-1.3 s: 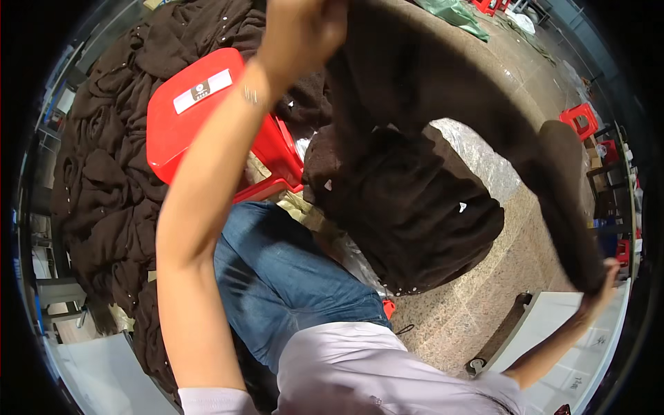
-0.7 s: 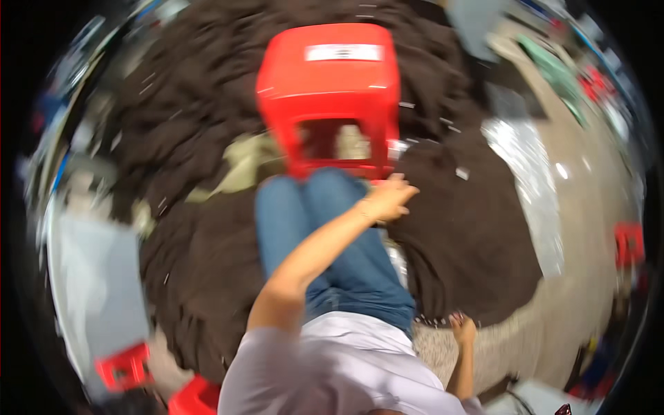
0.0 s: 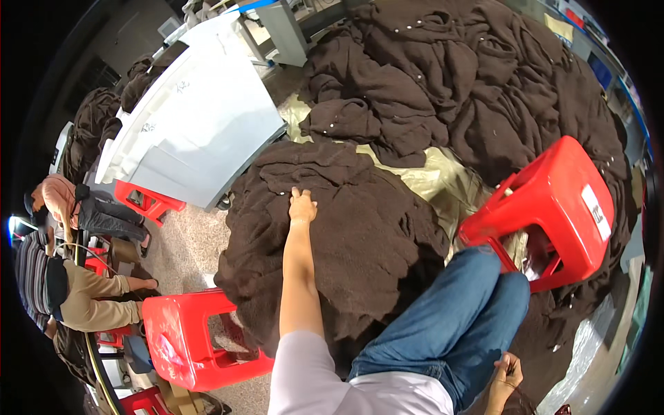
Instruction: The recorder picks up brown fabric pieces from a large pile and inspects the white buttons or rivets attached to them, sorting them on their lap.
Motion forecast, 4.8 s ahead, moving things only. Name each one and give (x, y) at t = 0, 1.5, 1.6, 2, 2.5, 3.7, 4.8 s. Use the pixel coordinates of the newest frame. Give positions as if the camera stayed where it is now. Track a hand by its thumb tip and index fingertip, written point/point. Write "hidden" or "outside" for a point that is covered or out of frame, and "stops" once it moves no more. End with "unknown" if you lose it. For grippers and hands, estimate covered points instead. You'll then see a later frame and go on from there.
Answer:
brown knit cardigan: (332, 233) (450, 293) (459, 295) (560, 233) (507, 294) (490, 303) (493, 304)
metal thread snips: (502, 362) (590, 327) (595, 318) hidden (562, 354) (474, 375) (465, 366)
left hand: (314, 203)/(309, 193) (443, 274)/(453, 260) (449, 266)/(458, 254) (574, 116)/(570, 101) (417, 263)/(425, 261) (435, 285)/(434, 282) (449, 337)/(456, 327)
right hand: (508, 357)/(504, 357) (580, 314)/(578, 311) (588, 302)/(585, 300) unknown

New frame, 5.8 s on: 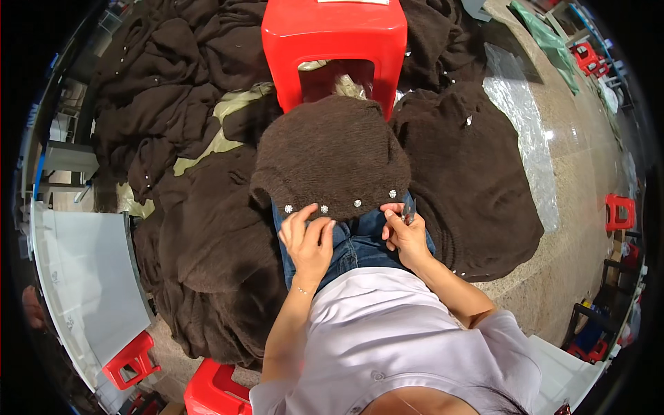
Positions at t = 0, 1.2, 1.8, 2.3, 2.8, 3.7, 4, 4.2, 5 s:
metal thread snips: (409, 211) (359, 218) (360, 214) (413, 211) (412, 208) (387, 207) (387, 206) (395, 210) (402, 212)
left hand: (331, 223)/(329, 221) (346, 211)/(347, 209) (349, 215)/(347, 214) (386, 198)/(386, 187) (361, 189)/(363, 190) (375, 200)/(376, 197) (376, 202)/(377, 202) (382, 221)/(382, 220) (316, 209)/(319, 211)
right hand: (389, 209)/(383, 209) (365, 211)/(361, 235) (365, 211)/(362, 234) (403, 209)/(398, 218) (400, 207)/(396, 215) (397, 201)/(385, 226) (395, 200)/(387, 224) (406, 199)/(394, 222) (413, 200)/(394, 223)

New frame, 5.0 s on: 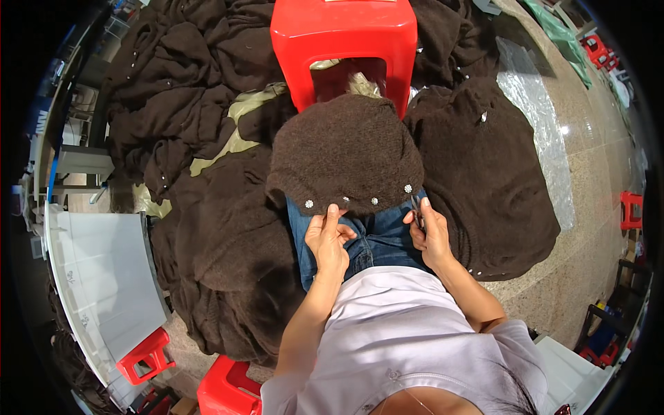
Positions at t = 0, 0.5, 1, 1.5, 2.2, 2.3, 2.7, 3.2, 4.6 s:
brown knit cardigan: (348, 151) (347, 154) (347, 155) (347, 158) (345, 157) (342, 158) (337, 158) (312, 158) (617, 121)
metal thread snips: (417, 211) (407, 218) (392, 221) (393, 220) (378, 212) (377, 212) (379, 202) (379, 194) hidden
left hand: (332, 208)/(335, 210) (324, 213)/(324, 221) (330, 208)/(333, 212) (335, 207)/(343, 211) (337, 212)/(343, 216) (338, 212)/(342, 217) (348, 210)/(351, 216) (313, 197)/(290, 188) unknown
right hand: (428, 198)/(409, 222) (396, 212)/(392, 232) (374, 223)/(377, 226) (375, 223)/(376, 224) (365, 215)/(360, 204) (364, 216)/(359, 205) (363, 209)/(360, 199) (368, 201)/(363, 191) unknown

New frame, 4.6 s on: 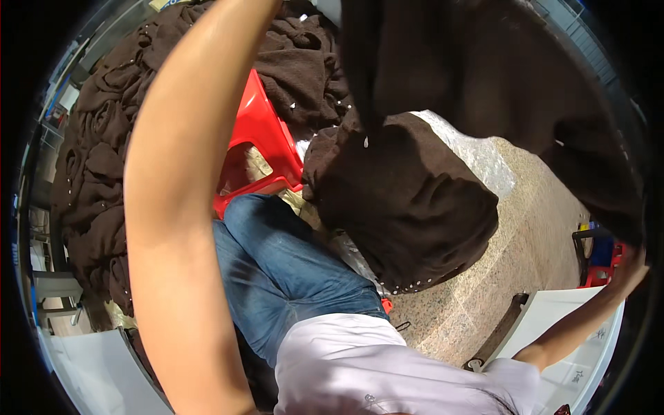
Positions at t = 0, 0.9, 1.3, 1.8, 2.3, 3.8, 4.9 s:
brown knit cardigan: (477, 73) (291, 167) stops
brown knit cardigan: (198, 340) (198, 340) (198, 340) (193, 334) (188, 314) (222, 347) (199, 296)
bundle of brown cardigans: (196, 356) (196, 356) (196, 356) (192, 359) (186, 341) (215, 376) (205, 330)
metal thread snips: hidden (379, 224) (291, 250) hidden hidden hidden hidden
left hand: outside (219, 241)/(211, 231) (175, 350)/(171, 353) (174, 364)/(174, 368) (157, 342)/(140, 350) outside (162, 336)/(145, 336)
right hand: (623, 259)/(635, 231) (371, 227)/(368, 234) (283, 253)/(285, 260) (178, 348)/(173, 347) (238, 332)/(227, 334) (217, 286)/(220, 284) (222, 327)/(230, 326)

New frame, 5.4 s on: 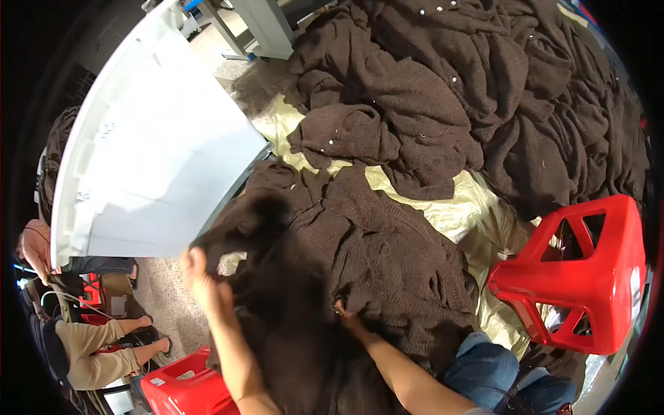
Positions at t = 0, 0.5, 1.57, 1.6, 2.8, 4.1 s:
brown knit cardigan: (358, 275) (350, 362) (420, 372) (421, 370) (511, 399) (557, 412)
bundle of brown cardigans: (316, 290) outside stops
left hand: (200, 248)/(199, 242) outside (396, 318)/(380, 315) (403, 319)/(389, 318) (513, 401)/(513, 394) unknown
right hand: (341, 304)/(338, 301) (448, 337)/(424, 330) outside outside outside unknown

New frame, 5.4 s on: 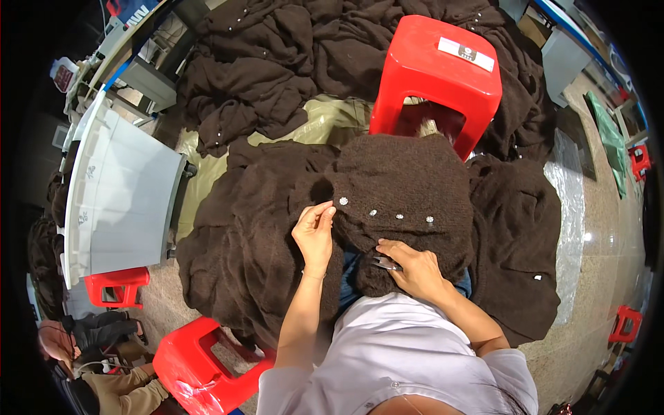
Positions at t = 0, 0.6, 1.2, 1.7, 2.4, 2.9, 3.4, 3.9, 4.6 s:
metal thread snips: (386, 262) (384, 223) (352, 224) (353, 229) (354, 233) (355, 229) (356, 231) (355, 259) (392, 246)
left hand: (333, 209)/(331, 203) (339, 214)/(340, 214) (340, 222)/(341, 222) (338, 226)/(340, 226) (335, 225)/(338, 227) (333, 226)/(335, 228) (334, 229)/(336, 230) (313, 213)/(313, 212) (361, 223)/(360, 213)
right hand: (388, 264)/(382, 250) (389, 224)/(371, 228) (357, 222)/(356, 243) (358, 221)/(357, 247) (358, 224)/(357, 250) (360, 221)/(357, 248) (358, 220)/(355, 247) (359, 256)/(363, 277) (386, 249)/(386, 227)

